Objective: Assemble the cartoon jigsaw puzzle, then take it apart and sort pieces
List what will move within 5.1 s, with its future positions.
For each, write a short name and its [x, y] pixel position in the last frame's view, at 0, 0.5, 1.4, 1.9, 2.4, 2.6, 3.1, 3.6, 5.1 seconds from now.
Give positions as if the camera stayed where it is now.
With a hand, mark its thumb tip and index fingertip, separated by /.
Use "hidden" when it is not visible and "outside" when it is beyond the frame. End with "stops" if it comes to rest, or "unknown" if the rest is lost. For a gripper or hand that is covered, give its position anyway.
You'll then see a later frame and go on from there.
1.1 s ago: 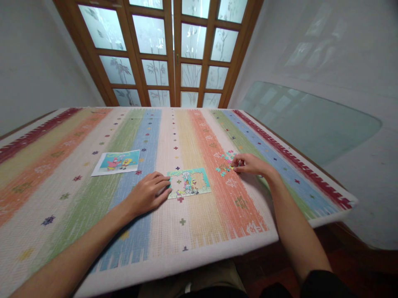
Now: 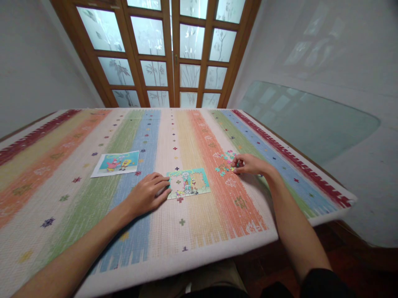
yellow jigsaw piece: [233, 169] [223, 169] [195, 179] stops
yellow and teal jigsaw piece: hidden hidden [226, 168] [226, 168] [226, 168] [226, 168] [226, 169] [225, 169] [198, 185]
right hand: [233, 172]/[234, 169] [224, 170]/[221, 171] [197, 180]/[195, 181] [197, 179]/[197, 183] [198, 180]/[198, 183] [197, 180]/[198, 184] [221, 165]/[220, 164] [226, 171]/[227, 171] [200, 185]/[199, 187]

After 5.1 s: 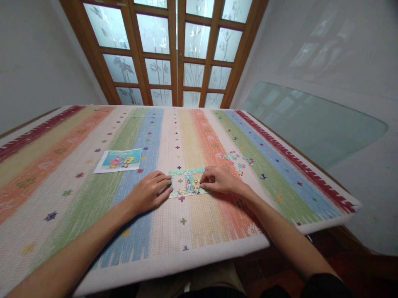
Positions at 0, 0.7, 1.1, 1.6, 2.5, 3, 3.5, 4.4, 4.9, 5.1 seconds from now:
yellow cartoon face jigsaw piece: [241, 173] [240, 173] [239, 173] [240, 173] [207, 175] [206, 178] [197, 185] stops
right hand: [202, 185]/[201, 187] [223, 161]/[222, 165] [238, 170]/[238, 171] [240, 176]/[241, 173] [209, 175]/[206, 175] [207, 179]/[199, 177] [198, 186]/[200, 185] [196, 186]/[197, 187] [196, 186]/[198, 188] [197, 182]/[198, 184]

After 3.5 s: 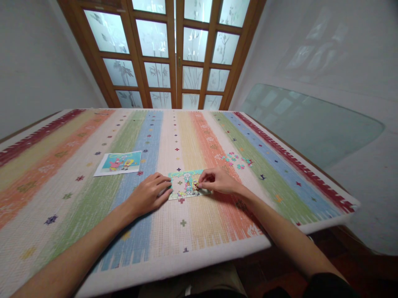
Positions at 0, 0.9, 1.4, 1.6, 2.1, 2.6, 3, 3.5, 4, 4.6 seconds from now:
teal jigsaw piece: [231, 165] [231, 165] [231, 165] [231, 165] [231, 165] [231, 165] [231, 165] [231, 165] [233, 163] [205, 177]
right hand: [197, 187]/[200, 187] [196, 187]/[197, 189] [196, 188]/[198, 189] [197, 183]/[197, 186] [247, 145]/[246, 148] [249, 166]/[252, 166] [249, 166]/[252, 166] [235, 160]/[233, 160] [231, 163]/[234, 161] [207, 179]/[205, 178]

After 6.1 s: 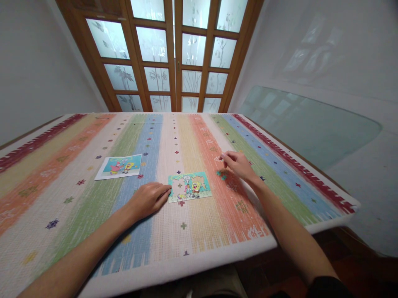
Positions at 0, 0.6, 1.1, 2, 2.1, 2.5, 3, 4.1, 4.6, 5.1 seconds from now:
teal jigsaw piece: hidden hidden hidden hidden hidden hidden hidden hidden [239, 169] [218, 167]
left hand: [168, 193]/[171, 193] [169, 193]/[170, 194] [169, 192]/[171, 193] [170, 194]/[171, 191] [169, 194]/[172, 191] [170, 193]/[171, 192] [170, 194]/[171, 192] [168, 193]/[170, 193] [167, 188]/[162, 198] [161, 188]/[170, 184]
right hand: [221, 155]/[221, 163] [231, 166]/[230, 167] [229, 167]/[230, 168] [221, 161]/[223, 162] [221, 161]/[223, 162] [216, 159]/[220, 161] [214, 165]/[212, 166] [233, 167]/[231, 164] [238, 171]/[237, 170] [220, 168]/[219, 165]

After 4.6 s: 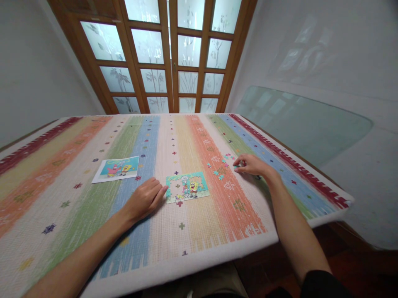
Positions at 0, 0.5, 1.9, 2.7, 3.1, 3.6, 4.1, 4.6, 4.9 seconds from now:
teal jigsaw piece: [236, 168] [215, 167] [200, 182] stops
left hand: [165, 189]/[160, 199] [158, 189]/[168, 185] [168, 195]/[169, 194] stops
right hand: [235, 170]/[235, 169] [217, 167]/[216, 165] [201, 184]/[202, 186] [243, 156]/[239, 156] [233, 157]/[231, 154] [232, 161]/[227, 156] [230, 157]/[228, 157] [236, 158]/[230, 156] [228, 160]/[222, 158]

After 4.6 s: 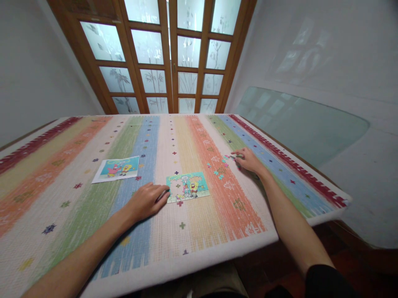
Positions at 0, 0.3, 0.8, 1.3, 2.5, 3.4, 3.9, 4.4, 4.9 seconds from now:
teal jigsaw piece: [221, 177] [221, 177] [221, 177] [221, 177] [215, 174] [194, 177] stops
right hand: [235, 158]/[229, 156] [228, 160]/[222, 158] [237, 161]/[231, 160] [226, 170]/[224, 173] [213, 177]/[214, 175] [195, 178]/[193, 179] [195, 178]/[194, 180] [197, 181]/[194, 181] [211, 167]/[212, 170]

